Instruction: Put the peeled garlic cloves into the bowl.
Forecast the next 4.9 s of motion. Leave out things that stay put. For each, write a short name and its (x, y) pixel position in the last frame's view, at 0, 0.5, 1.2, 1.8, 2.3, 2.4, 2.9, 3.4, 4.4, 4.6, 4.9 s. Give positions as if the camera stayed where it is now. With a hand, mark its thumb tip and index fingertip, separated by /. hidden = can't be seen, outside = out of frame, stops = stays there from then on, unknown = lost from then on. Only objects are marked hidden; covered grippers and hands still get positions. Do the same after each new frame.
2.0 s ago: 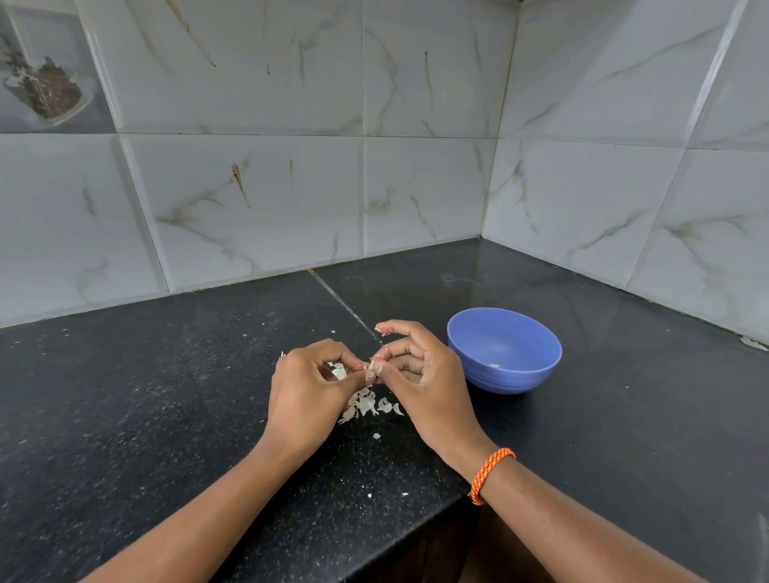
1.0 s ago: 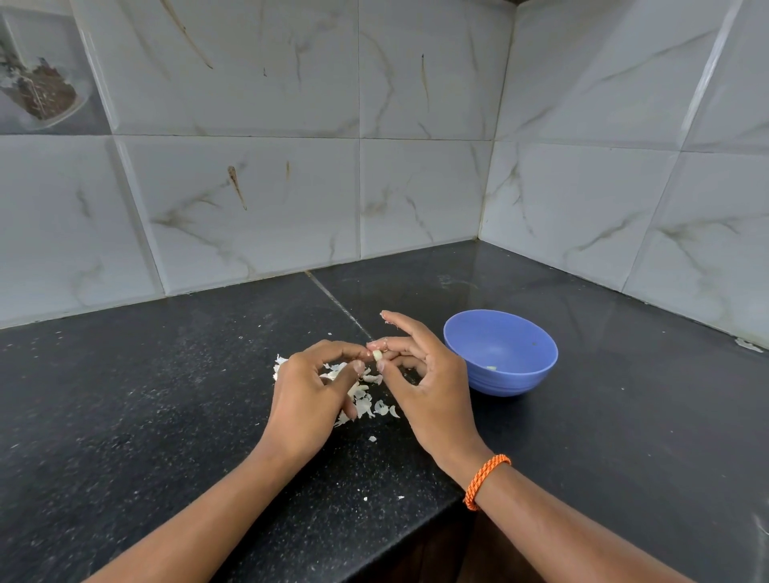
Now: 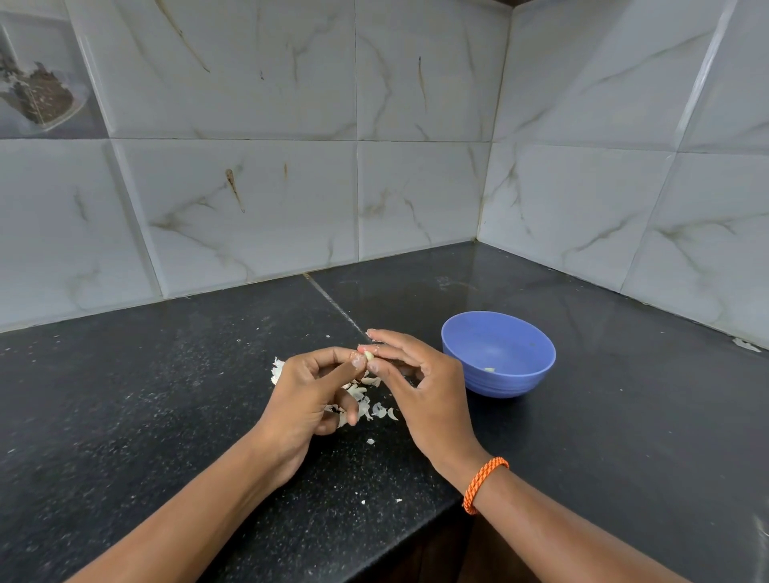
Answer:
small garlic clove: (368, 357) (372, 360) (365, 367) (365, 364) (364, 368) (365, 368) (375, 362) (369, 368) (467, 315) (463, 317) (475, 363)
left hand: (362, 361)/(370, 371) (362, 360)/(362, 353) (358, 362)/(357, 369) (360, 361)/(358, 374) (361, 364)/(358, 375) (355, 363)/(356, 373) (344, 350)/(353, 365) (350, 355)/(354, 361) (334, 344)/(324, 365) (335, 348)/(325, 360) (336, 351)/(325, 346)
right hand: (376, 361)/(373, 332) (381, 359)/(377, 338) (370, 368)/(369, 343) (370, 367)/(362, 346) (372, 367)/(369, 336) (375, 366)/(370, 336) (385, 357)/(375, 334) (373, 376)/(366, 365) (477, 307)/(466, 321) (472, 309)/(462, 323) (472, 305)/(458, 305)

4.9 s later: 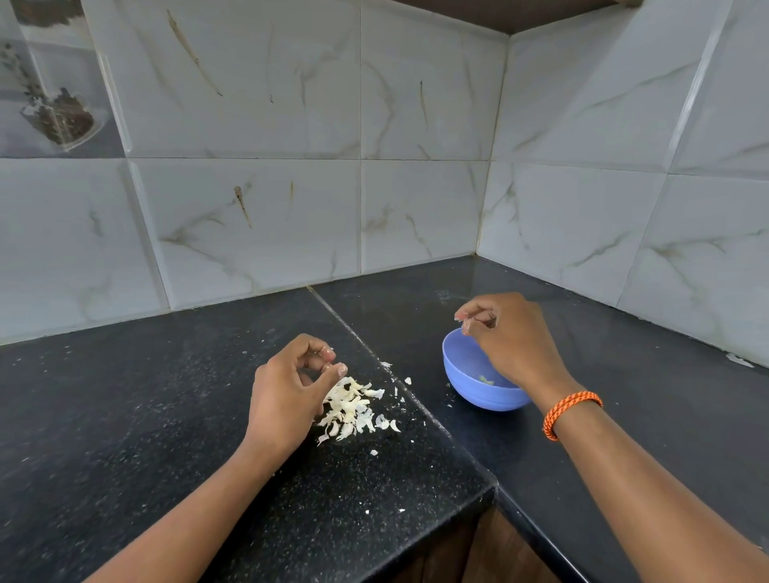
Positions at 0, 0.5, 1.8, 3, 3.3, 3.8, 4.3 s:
left hand: (340, 364)/(330, 359) (335, 363)/(341, 358) (329, 370)/(337, 364) (367, 387)/(362, 386) (361, 384)/(359, 386) (355, 380)/(348, 375) (343, 374)/(350, 374)
right hand: (471, 320)/(458, 320) (364, 387)/(372, 403) (351, 410)/(332, 384) (370, 381)/(366, 352) (368, 382)/(362, 377) (376, 383)/(370, 383) (396, 356)/(395, 366)

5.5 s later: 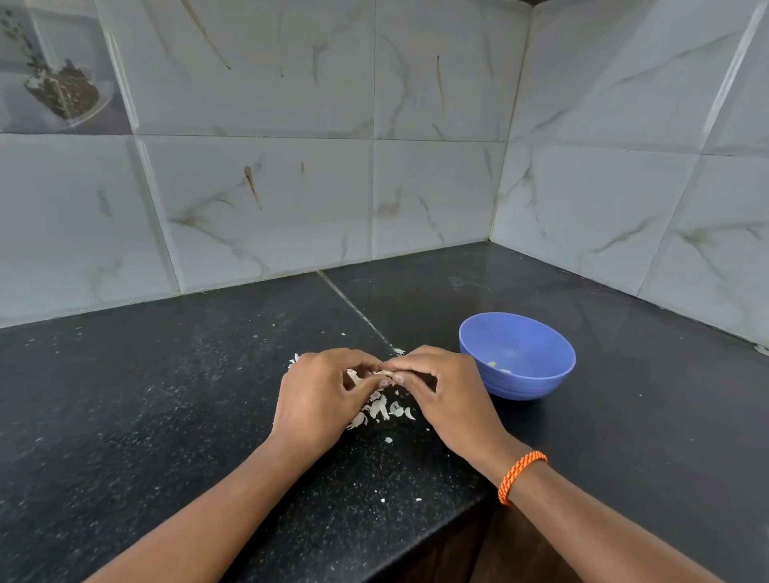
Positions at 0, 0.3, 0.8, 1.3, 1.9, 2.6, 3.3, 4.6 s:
small garlic clove: (386, 375) (384, 371) (386, 372) (380, 370) (391, 360) (389, 367) (389, 364) (395, 363)
left hand: (387, 376)/(386, 369) (379, 368)/(382, 368) (380, 369)/(388, 373) (377, 370)/(369, 383) (376, 360)/(388, 363) (386, 365)/(379, 369) (386, 364)/(382, 368) (377, 364)/(383, 363)
right hand: (398, 373)/(384, 362) (391, 371)/(388, 355) (393, 370)/(387, 361) (389, 372)/(385, 365) (398, 362)/(394, 349) (398, 363)/(391, 356) (400, 364)/(394, 346) (404, 362)/(414, 347)

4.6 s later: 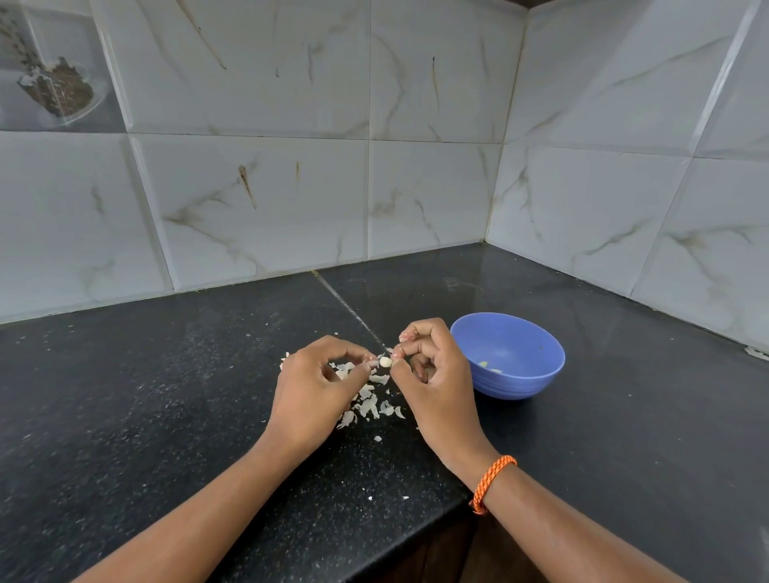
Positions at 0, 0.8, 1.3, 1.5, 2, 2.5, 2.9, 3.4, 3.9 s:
right hand: (394, 361)/(404, 346) (387, 365)/(415, 350) (384, 371)/(413, 357) (382, 373)/(410, 357) (372, 372)/(400, 361) (394, 351)/(402, 331) (384, 362)/(397, 325) (375, 362)/(400, 323) (382, 360)/(396, 320)

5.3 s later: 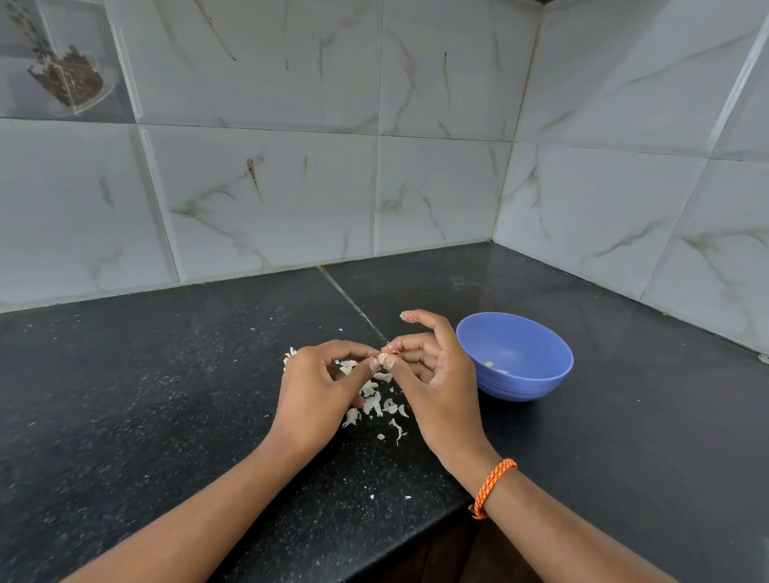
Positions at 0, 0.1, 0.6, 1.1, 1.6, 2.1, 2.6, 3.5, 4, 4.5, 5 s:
left hand: (376, 356)/(379, 357) (376, 358)/(379, 359) (378, 355)/(378, 358) (372, 351)/(372, 362) (360, 352)/(366, 368) (357, 355)/(372, 329) (377, 358)/(369, 324) (371, 362)/(351, 335) (370, 357)/(345, 334) (349, 359)/(357, 320) (379, 359)/(361, 316)
right hand: (386, 357)/(405, 317) (387, 358)/(404, 318) (385, 359)/(399, 316) (381, 358)/(397, 314) (378, 363)/(390, 322) (388, 356)/(401, 317) (383, 366)/(389, 314) (381, 369)/(384, 313) (376, 362)/(382, 313) (385, 356)/(390, 315) (386, 363)/(395, 321)

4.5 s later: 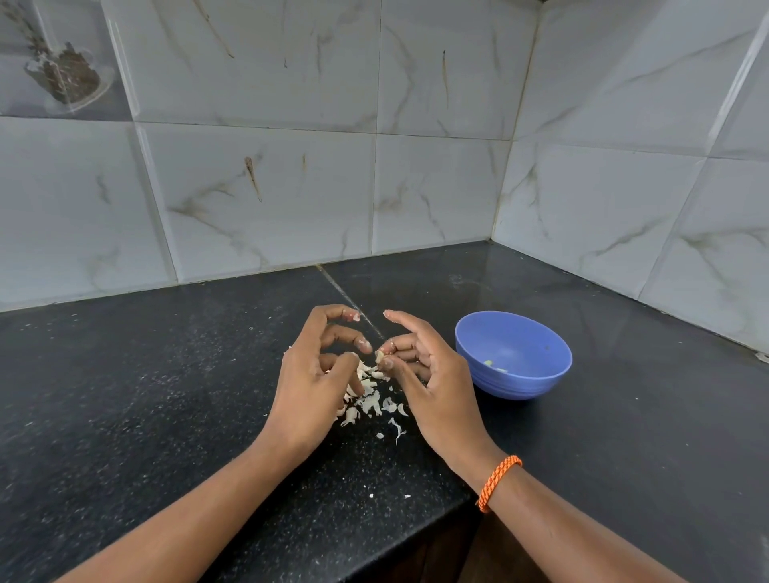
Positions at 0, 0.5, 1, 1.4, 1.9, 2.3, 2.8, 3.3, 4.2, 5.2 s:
left hand: (348, 358)/(355, 318) (378, 357)/(360, 315) (378, 360)/(360, 320) (368, 357)/(354, 322) (362, 359)/(357, 327) (354, 362)/(364, 331) (352, 356)/(362, 324) (367, 350)/(364, 360) (368, 357)/(345, 370) (373, 365)/(372, 359)
right hand: (384, 355)/(389, 314) (385, 361)/(394, 319) (385, 361)/(392, 317) (384, 362)/(388, 319) (383, 362)/(384, 317) (380, 365)/(380, 319) (385, 363)/(383, 319) (397, 353)/(382, 342) (386, 363)/(384, 348) (396, 352)/(391, 339)

